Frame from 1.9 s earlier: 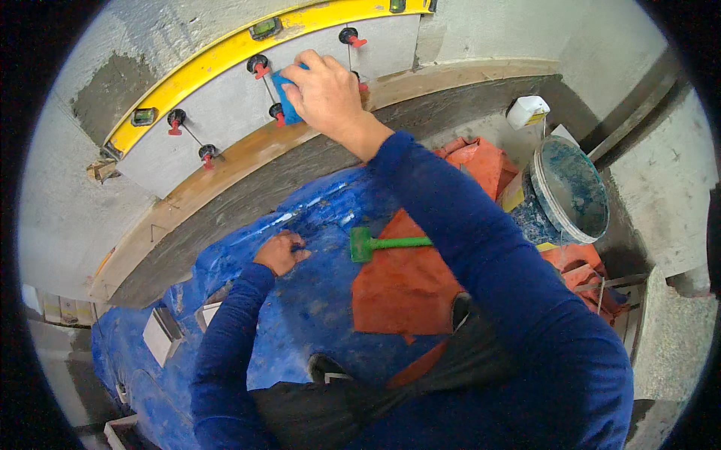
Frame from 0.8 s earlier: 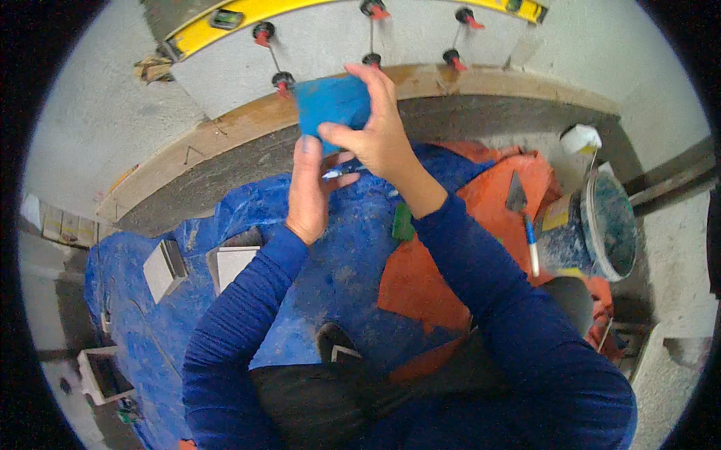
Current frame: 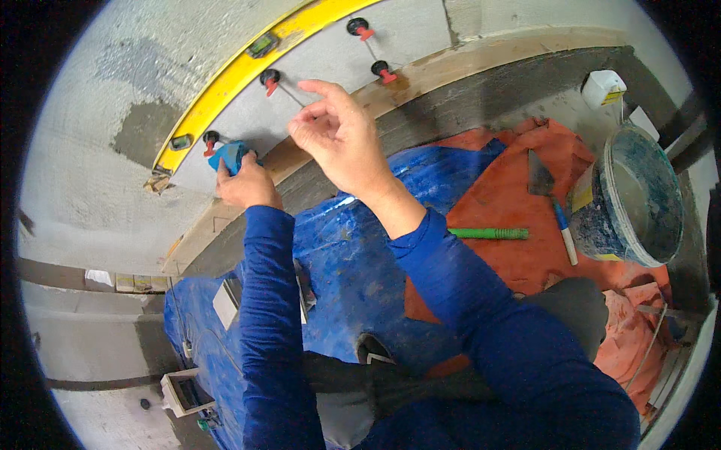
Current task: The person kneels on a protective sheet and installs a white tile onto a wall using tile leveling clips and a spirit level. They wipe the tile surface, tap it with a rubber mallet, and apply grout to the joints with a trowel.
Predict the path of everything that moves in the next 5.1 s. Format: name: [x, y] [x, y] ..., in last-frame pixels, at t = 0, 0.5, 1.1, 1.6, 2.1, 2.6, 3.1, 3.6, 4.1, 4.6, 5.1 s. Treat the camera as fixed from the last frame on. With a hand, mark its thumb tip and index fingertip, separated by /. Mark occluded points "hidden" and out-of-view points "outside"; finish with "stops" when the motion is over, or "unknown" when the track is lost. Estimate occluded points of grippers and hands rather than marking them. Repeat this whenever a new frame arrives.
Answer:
blue sponge: [230, 156] [310, 95] [314, 98] [307, 100] [311, 100] [309, 90] [308, 88] [413, 57] [398, 60] [421, 71] [434, 101]
left hand: [244, 156]/[221, 161] [336, 99]/[301, 92] [341, 163]/[319, 149] [315, 169]/[311, 161] [305, 172]/[304, 163] [297, 173]/[299, 164] [301, 171]/[303, 162] [312, 172]/[316, 165] [315, 173]/[317, 166] [322, 172]/[327, 167] [324, 172]/[328, 167]
right hand: [294, 129]/[302, 88] [377, 84]/[377, 75] [319, 109]/[314, 82] [320, 115]/[300, 101] [325, 111]/[318, 106] [318, 101]/[302, 94] [319, 104]/[316, 97] [406, 56]/[404, 42] [403, 68]/[395, 61] [425, 71]/[425, 60] [420, 84]/[414, 71]

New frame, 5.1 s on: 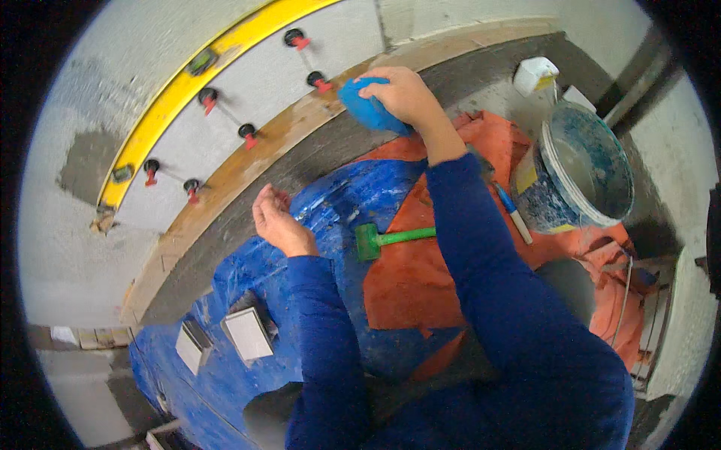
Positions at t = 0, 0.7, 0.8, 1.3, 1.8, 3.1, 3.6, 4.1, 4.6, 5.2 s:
blue sponge: [370, 106] [278, 130] [270, 119] [254, 173] [222, 136] [221, 159] [226, 160] [224, 159] [218, 150] [236, 180]
left hand: [266, 193]/[269, 187] [255, 195]/[258, 191] [255, 190]/[260, 187] [232, 164]/[238, 159] [207, 117]/[196, 128] [218, 132]/[191, 143] [227, 135]/[199, 137] [222, 134]/[199, 137] [213, 127]/[188, 136] [223, 159]/[207, 177]
right hand: [355, 90]/[348, 79] [286, 133]/[282, 119] [270, 123]/[266, 99] [253, 178]/[246, 158] [278, 135]/[279, 121] [287, 113]/[284, 106] [299, 106]/[296, 101] [306, 99]/[304, 92] [305, 104]/[303, 97] [281, 127]/[283, 116]

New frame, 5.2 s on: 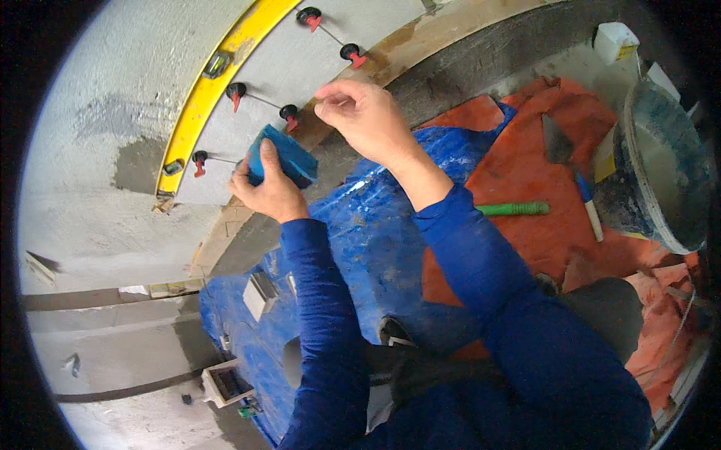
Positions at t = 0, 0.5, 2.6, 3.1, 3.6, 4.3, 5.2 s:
blue sponge: [284, 159] [336, 133] [402, 77] [435, 46] [435, 68] hidden [642, 69]
left hand: [267, 142]/[256, 158] [299, 169]/[315, 144] unknown
right hand: [317, 109]/[320, 96] [309, 175]/[308, 124] [392, 70]/[404, 63] [422, 44]/[454, 28] [427, 69]/[444, 46] unknown

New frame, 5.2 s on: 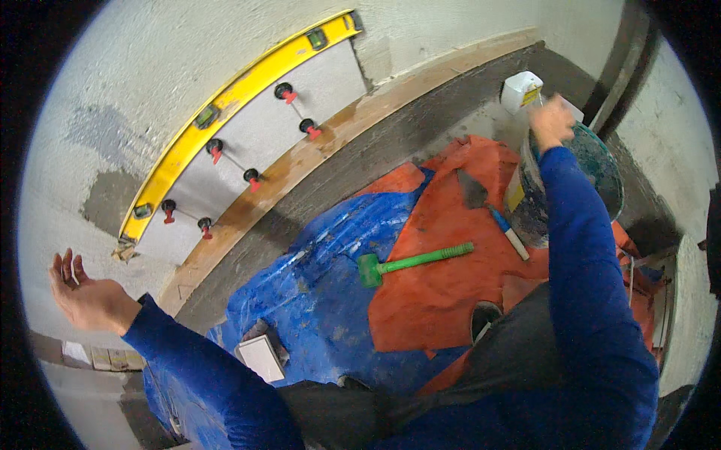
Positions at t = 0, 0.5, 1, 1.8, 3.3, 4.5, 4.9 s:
blue sponge: [541, 166] [561, 196] stops
yellow spirit level: [205, 124] [205, 124] [177, 160] [194, 136] [200, 130] stops
left hand: [57, 282]/[56, 262] [379, 333]/[377, 311] [360, 324]/[355, 302] [338, 326]/[332, 304] [341, 325]/[336, 303] [336, 324]/[330, 304] [336, 325]/[330, 305]
right hand: [534, 102]/[554, 95] [350, 28]/[364, 18] [335, 34]/[358, 22] [342, 30]/[366, 18] [350, 34]/[366, 16] [354, 26]/[362, 26] [354, 26]/[362, 26]

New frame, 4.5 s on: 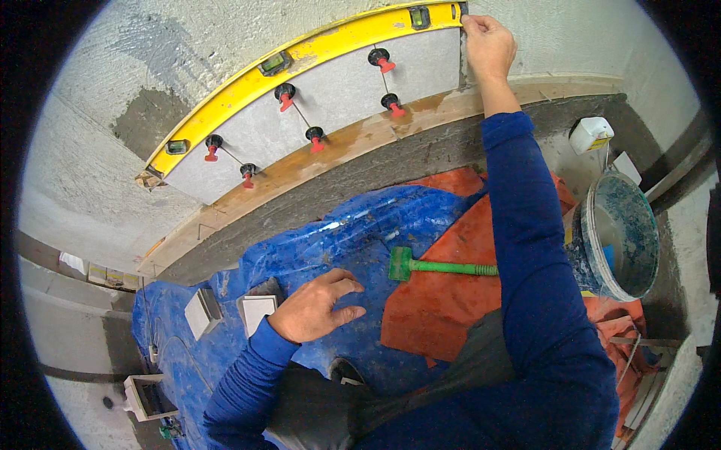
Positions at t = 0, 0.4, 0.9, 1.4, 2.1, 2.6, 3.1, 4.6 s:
yellow spirit level: [270, 70] [270, 70] [272, 70] [286, 65] [288, 61] [276, 69] [266, 76] [269, 72]
left hand: [361, 314]/[360, 291] [361, 314]/[360, 292] [357, 305]/[356, 287] [178, 186]/[182, 184] [227, 196]/[229, 192] [229, 188]/[229, 186] [242, 230]/[250, 231] [143, 174]/[141, 169]
right hand: [464, 17]/[470, 20] [464, 16]/[470, 19] [466, 18]/[473, 21] [461, 17]/[482, 4] [426, 3]/outside [367, 20]/outside [322, 30]/[321, 3] [252, 128]/[239, 113]

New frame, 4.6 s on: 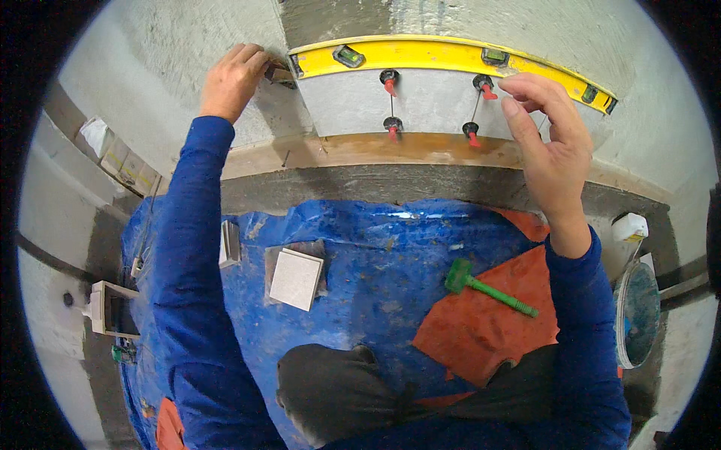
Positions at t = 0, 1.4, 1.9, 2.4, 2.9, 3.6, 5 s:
small cardboard shim: hidden hidden hidden hidden hidden [349, 175] [338, 146]
left hand: [262, 64]/[264, 57] [258, 62]/[257, 60] [262, 65]/[262, 59] [263, 57]/[267, 51] [267, 59]/[271, 49] [343, 173]/[345, 170] [315, 103]/[306, 103]
right hand: [510, 105]/[508, 85] [468, 131]/[464, 112] [437, 144]/[434, 128] [322, 113]/[301, 95] [294, 84]/[292, 72] [350, 169]/[352, 167] [340, 151]/[344, 149]

